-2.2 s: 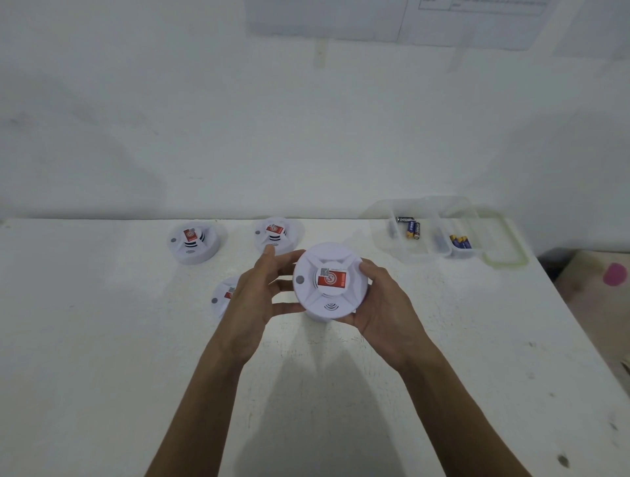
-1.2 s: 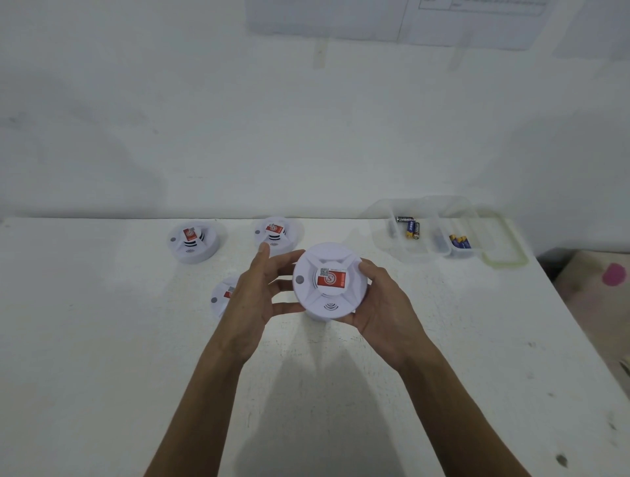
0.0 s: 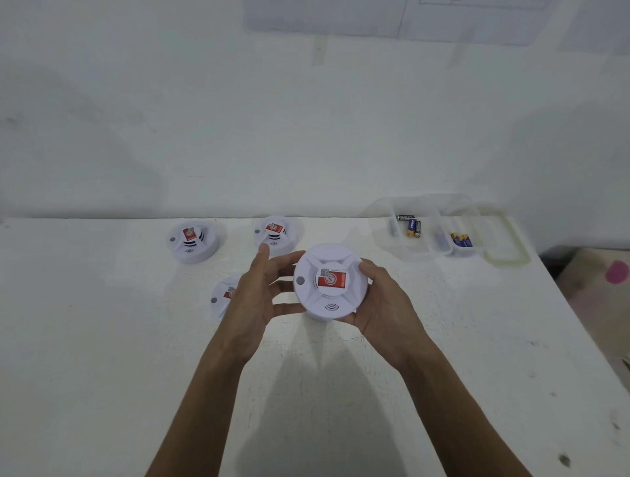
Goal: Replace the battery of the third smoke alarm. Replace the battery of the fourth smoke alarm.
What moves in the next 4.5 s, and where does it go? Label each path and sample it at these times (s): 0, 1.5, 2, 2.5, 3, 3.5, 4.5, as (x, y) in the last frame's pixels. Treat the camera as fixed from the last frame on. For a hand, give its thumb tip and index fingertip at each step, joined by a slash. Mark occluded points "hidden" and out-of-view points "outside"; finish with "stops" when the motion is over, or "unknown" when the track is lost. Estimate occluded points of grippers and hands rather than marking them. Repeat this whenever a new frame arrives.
white round smoke alarm: (331, 281) (351, 231) stops
white round smoke alarm: (275, 233) (275, 233) (275, 233) (278, 232) (293, 224) (334, 257) (421, 289)
white plastic mounting plate: hidden hidden hidden hidden hidden (344, 252) (461, 287)
left hand: (270, 250)/(305, 255) (331, 198)/(345, 223) (315, 205)/(322, 212) (271, 215)/(261, 219) (297, 198)/(286, 200) (323, 227)/(356, 234) (399, 265)/(423, 259)
right hand: (359, 264)/(333, 259) (373, 227)/(372, 224) (348, 220)/(347, 219) (303, 236)/(300, 235) (321, 215)/(311, 211) (333, 246)/(356, 234) (437, 279)/(459, 277)

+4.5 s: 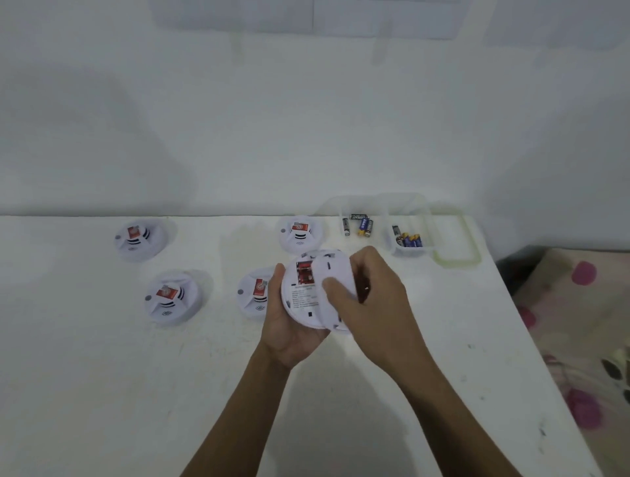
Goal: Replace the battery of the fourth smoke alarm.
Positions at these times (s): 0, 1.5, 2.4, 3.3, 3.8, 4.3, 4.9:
white plastic mounting plate: (340, 288) (363, 343) stops
red AA battery: hidden (314, 285) (314, 283) (330, 277) (345, 274) hidden hidden
red AA battery: hidden (314, 274) (315, 271) (315, 272) (307, 271) (316, 266) (327, 259)
left hand: (297, 265)/(335, 259) (289, 276)/(328, 266) (292, 261)/(324, 256) (296, 284)/(328, 269) (290, 268)/(327, 263) (287, 263)/(315, 251) (298, 264)/(335, 262)
right hand: (325, 279)/(344, 278) (345, 287)/(332, 280) (338, 277)/(332, 278) (336, 268)/(347, 267) (328, 272)/(320, 269) (311, 279)/(297, 275) (321, 264)/(326, 255)

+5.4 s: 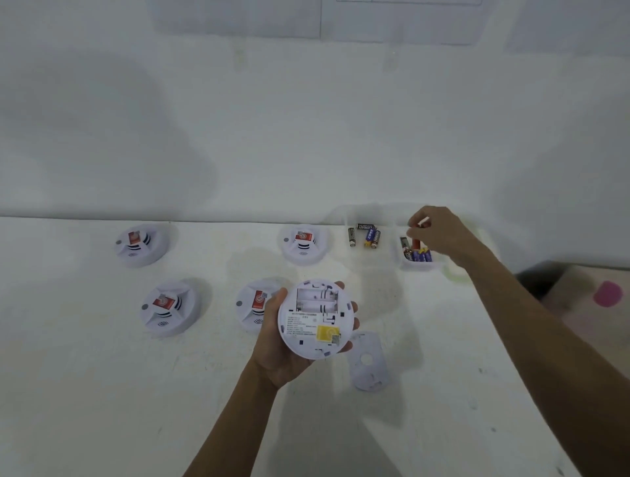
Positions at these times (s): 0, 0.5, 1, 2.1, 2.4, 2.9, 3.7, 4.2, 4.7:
white round smoke alarm: (316, 319) (311, 320) (309, 318) (302, 317) (305, 317) stops
red AA battery: (423, 222) hidden hidden hidden hidden (419, 254) stops
blue and yellow AA battery: (370, 237) (370, 237) (370, 237) (370, 219) (387, 226) (364, 251) hidden hidden hidden
black Eveready AA battery: (376, 239) (376, 239) hidden hidden (383, 234) (381, 273) (349, 282) (329, 287) (328, 288)
left hand: (309, 289)/(352, 291) (302, 290)/(344, 291) (300, 289)/(341, 289) (294, 289)/(335, 287) (296, 289)/(337, 287) (298, 291)/(340, 290) (289, 288)/(319, 271) (288, 289)/(324, 282) (284, 286)/(322, 280)
right hand: (410, 231)/(410, 227) (418, 246)/(414, 244) (376, 229)/(372, 223) (361, 227)/(365, 222) (390, 220)/(382, 217) (372, 256)/(367, 252) (314, 301)/(306, 284) (317, 330)/(299, 300) (313, 318)/(301, 306)

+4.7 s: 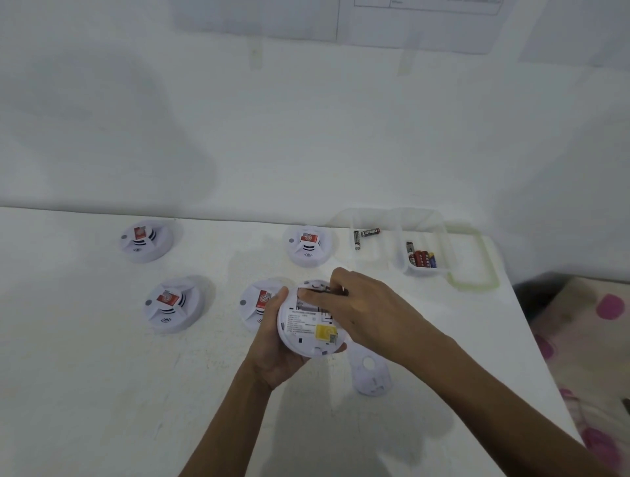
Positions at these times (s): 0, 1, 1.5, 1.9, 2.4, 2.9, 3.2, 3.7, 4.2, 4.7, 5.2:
white plastic mounting plate: (370, 367) (370, 367) (370, 367) (370, 367) (370, 367) (366, 364) (369, 345) (382, 309) (318, 318) (318, 319) (322, 323)
black Eveready AA battery: (335, 291) (316, 299) (309, 296) (309, 298) (309, 301) (309, 306) (310, 307) (308, 306) hidden hidden hidden
right hand: (319, 320)/(308, 308) (331, 300)/(325, 290) (331, 297)/(332, 294) unknown

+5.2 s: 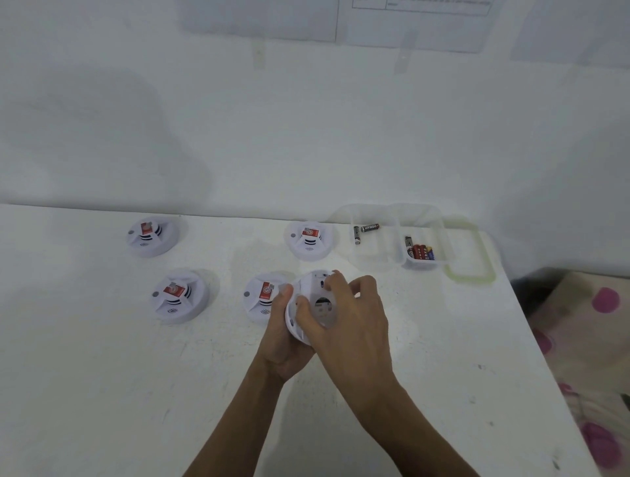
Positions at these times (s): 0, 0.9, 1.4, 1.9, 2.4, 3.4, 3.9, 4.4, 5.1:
white round smoke alarm: (317, 307) (319, 300) (328, 309) (329, 312) (329, 311) (330, 312) (327, 319) (315, 323) (261, 301)
left hand: (299, 290)/(328, 280) (295, 267)/(327, 269) (297, 298)/(307, 279) (299, 302)/(308, 281) (300, 302)/(308, 281) (295, 301)/(308, 281) (293, 308)/(305, 289) (282, 313)/(295, 292) (229, 293)/(244, 272)
right hand: (298, 293)/(326, 261) (313, 306)/(332, 276) (358, 305)/(343, 296) (359, 307)/(343, 298) (358, 306)/(342, 297) (359, 306)/(342, 299) (356, 312)/(339, 304) (346, 316)/(330, 307) (299, 296)/(285, 288)

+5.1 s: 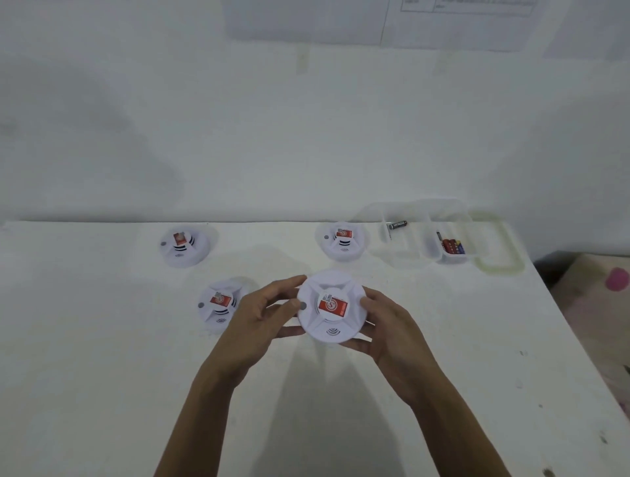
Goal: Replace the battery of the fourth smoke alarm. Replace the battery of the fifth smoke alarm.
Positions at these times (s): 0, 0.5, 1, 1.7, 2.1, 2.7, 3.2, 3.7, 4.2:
white round smoke alarm: (332, 306) (282, 265) (263, 235) (271, 240) stops
white round smoke alarm: (184, 245) (184, 245) (184, 245) (184, 245) (184, 245) (184, 245) (186, 243) (211, 256) (231, 285)
left hand: (299, 299)/(308, 278) (253, 264)/(257, 249) (240, 233)/(245, 223) (253, 240)/(256, 232) (251, 239)/(253, 232) (166, 227)/(172, 217) (170, 241)/(165, 229) (207, 243)/(202, 242) (203, 260)/(246, 260)
right hand: (363, 298)/(346, 290) (311, 260)/(310, 253) (288, 233)/(292, 230) (292, 242)/(291, 235) (289, 241)/(289, 238) (234, 224)/(232, 219) (206, 247)/(203, 243) (233, 249)/(227, 247) (233, 283)/(246, 273)

